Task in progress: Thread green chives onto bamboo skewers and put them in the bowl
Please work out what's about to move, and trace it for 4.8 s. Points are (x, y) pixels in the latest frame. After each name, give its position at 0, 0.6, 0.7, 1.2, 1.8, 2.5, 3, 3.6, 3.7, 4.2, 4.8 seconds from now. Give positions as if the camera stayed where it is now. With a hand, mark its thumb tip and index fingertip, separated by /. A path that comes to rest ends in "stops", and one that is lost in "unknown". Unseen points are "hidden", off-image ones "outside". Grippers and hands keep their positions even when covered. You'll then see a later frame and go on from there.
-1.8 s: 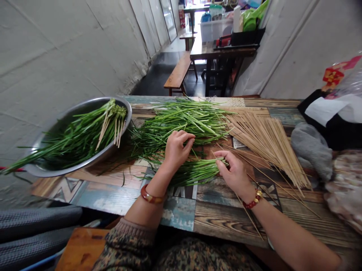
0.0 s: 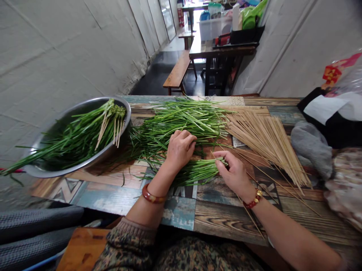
green chive stalk: hidden hidden hidden (207, 137) (195, 107) (187, 152) (187, 152) (199, 148) (200, 150) (199, 153) (200, 153)
left hand: (195, 142)/(197, 141) (216, 144)/(220, 145) (221, 145)/(224, 146) (220, 138)/(221, 140) (199, 110)/(202, 110) (193, 148)/(194, 151) (193, 151)/(195, 151) (210, 149)/(206, 151) (211, 150)/(206, 153) (209, 153)/(206, 155) (211, 153)/(206, 154)

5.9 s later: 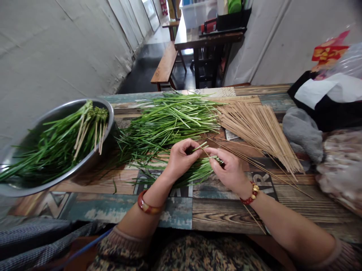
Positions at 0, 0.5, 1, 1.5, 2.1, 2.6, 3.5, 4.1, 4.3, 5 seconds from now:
bamboo skewer with threaded chives: (203, 169) (202, 169) (202, 162) (201, 160) (200, 162) (201, 163) (204, 161) stops
green chive stalk: (193, 151) (194, 151) (203, 146) (203, 145) (198, 146) (195, 148) (197, 144) stops
left hand: (203, 150)/(199, 152) (204, 151)/(201, 153) (211, 148)/(207, 148) (209, 147)/(207, 147) (204, 146)/(205, 146) (203, 147)/(203, 147) (210, 144)/(207, 145) stops
right hand: (212, 158)/(203, 152) (212, 159)/(205, 147) (213, 151)/(206, 140) (212, 148)/(205, 138) (211, 149)/(204, 139) (211, 153)/(205, 141) (216, 150)/(208, 144) stops

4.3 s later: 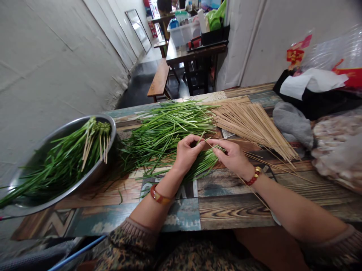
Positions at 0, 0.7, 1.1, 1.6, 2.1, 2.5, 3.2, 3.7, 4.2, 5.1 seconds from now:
left hand: (206, 142)/(205, 144) (207, 143)/(206, 146) (210, 146)/(207, 149) (210, 147)/(209, 151) (208, 146)/(207, 149) (207, 146)/(207, 147) (208, 145)/(207, 146) (207, 144)/(205, 146) (204, 145)/(205, 148) (206, 146)/(208, 149)
right hand: (214, 149)/(205, 143) (215, 149)/(207, 144) (214, 149)/(209, 141) (215, 149)/(211, 143) (214, 149)/(211, 146) (214, 149)/(211, 147) (214, 150)/(205, 144) (214, 150)/(205, 144) (215, 151)/(205, 144) (214, 151)/(208, 138)

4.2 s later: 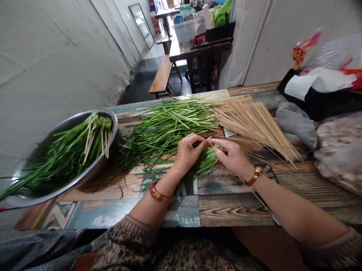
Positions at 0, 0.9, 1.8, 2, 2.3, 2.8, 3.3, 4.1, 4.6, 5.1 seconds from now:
bamboo skewer with threaded chives: (206, 160) (206, 161) (206, 159) (205, 161) (204, 163) (199, 161) (199, 161) (202, 163) stops
green chive stalk: hidden hidden hidden hidden hidden hidden (169, 136) (197, 144) stops
left hand: (206, 142)/(207, 145) (207, 144)/(209, 147) (209, 146)/(212, 147) (208, 146)/(212, 148) (208, 147)/(212, 148) (167, 132)/(167, 133) (175, 134)/(175, 135) (205, 144)/(203, 145) stops

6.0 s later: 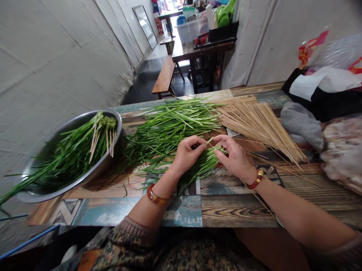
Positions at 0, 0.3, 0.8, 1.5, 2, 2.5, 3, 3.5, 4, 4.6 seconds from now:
bamboo skewer with threaded chives: (205, 163) (206, 162) (206, 162) (206, 162) (205, 162) (202, 160) (202, 158) (199, 159) (199, 158) (204, 161)
green chive stalk: hidden hidden hidden hidden hidden hidden hidden (177, 133) (194, 131) (202, 142)
left hand: (209, 145)/(208, 148) (207, 145)/(207, 147) (207, 145)/(206, 146) (208, 146)/(209, 146) (211, 147)/(210, 151) (208, 146)/(205, 147) (207, 147)/(208, 143) (182, 132)/(182, 134) (203, 130)/(200, 133) (210, 143)/(208, 144)
right hand: (215, 150)/(213, 139) (216, 151)/(210, 137) (217, 151)/(209, 135) (215, 151)/(211, 142) (212, 151)/(211, 137) (215, 147)/(213, 153) (213, 148)/(217, 157) (211, 149)/(217, 157) (212, 149)/(211, 151) (214, 151)/(208, 143)

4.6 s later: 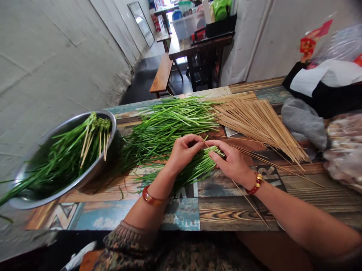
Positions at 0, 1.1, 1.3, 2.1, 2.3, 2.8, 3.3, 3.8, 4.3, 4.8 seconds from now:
green chive stalk: (199, 143) (198, 146) (198, 146) (200, 147) (201, 147) (203, 150) hidden hidden hidden hidden
green chive stalk: hidden hidden hidden hidden hidden hidden hidden hidden (173, 135) (182, 133)
left hand: (206, 144)/(205, 145) (205, 146)/(205, 150) (203, 145)/(205, 149) (203, 146)/(204, 149) (204, 147)/(205, 149) (208, 149)/(211, 152) (173, 129)/(175, 130) (181, 131)/(184, 130) (174, 138)/(177, 138) (191, 133)/(191, 133)
right hand: (211, 153)/(205, 145) (210, 153)/(204, 147) (211, 153)/(204, 148) (211, 153)/(207, 142) (211, 154)/(208, 143) (213, 151)/(212, 147) (210, 154)/(208, 147) stops

